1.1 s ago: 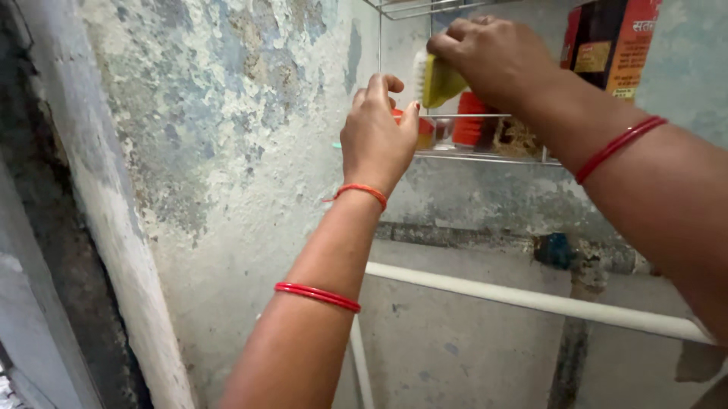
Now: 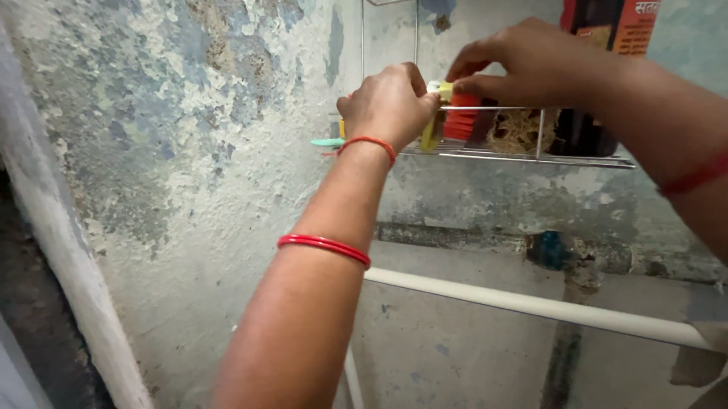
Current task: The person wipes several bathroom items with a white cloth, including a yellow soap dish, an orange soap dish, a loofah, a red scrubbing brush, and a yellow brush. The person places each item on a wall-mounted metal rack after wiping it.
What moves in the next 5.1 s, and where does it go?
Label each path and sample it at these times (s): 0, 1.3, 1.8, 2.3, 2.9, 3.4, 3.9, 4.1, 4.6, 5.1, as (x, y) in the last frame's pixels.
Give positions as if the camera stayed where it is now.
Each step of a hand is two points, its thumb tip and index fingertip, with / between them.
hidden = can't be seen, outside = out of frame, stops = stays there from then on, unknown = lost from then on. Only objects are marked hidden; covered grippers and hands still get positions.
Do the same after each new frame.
white cloth: (703, 347) (703, 347) (703, 347) (703, 347) outside (680, 317) (663, 303) (622, 337) (613, 370) (638, 258)
left hand: (435, 98)/(419, 93) (440, 207)/(456, 154) (442, 231)/(453, 158) (446, 239)/(454, 158) (449, 236)/(453, 157) (657, 319)/(614, 213) (564, 262)/(579, 251) (598, 274)/(620, 269) (526, 350)/(513, 283) (625, 310)/(630, 237)
right hand: (465, 90)/(455, 76) (584, 179)/(585, 118) (586, 205)/(564, 154) (609, 268)/(596, 222) (727, 365)/(716, 327) outside/(707, 247) outside/(716, 261) outside/(696, 267) (652, 341)/(634, 326) (680, 274)/(681, 228)

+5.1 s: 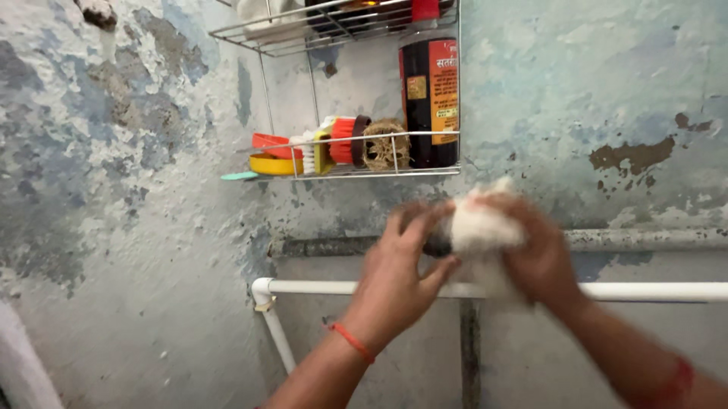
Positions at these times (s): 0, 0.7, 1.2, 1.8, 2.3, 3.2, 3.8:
white cloth: (487, 233) (519, 170) (386, 205) (286, 234) (406, 289) (629, 253) outside
left hand: (449, 267)/(444, 214) (427, 232)/(426, 166) (338, 233)/(309, 184) (269, 264)/(233, 222) (310, 278)/(286, 240) (338, 297)/(330, 277) (454, 389)/(450, 366)
right hand: (487, 237)/(483, 204) (513, 159)/(505, 137) (406, 213)/(373, 199) (299, 247)/(279, 246) (426, 291)/(393, 286) (623, 265)/(592, 222) outside/(583, 372)

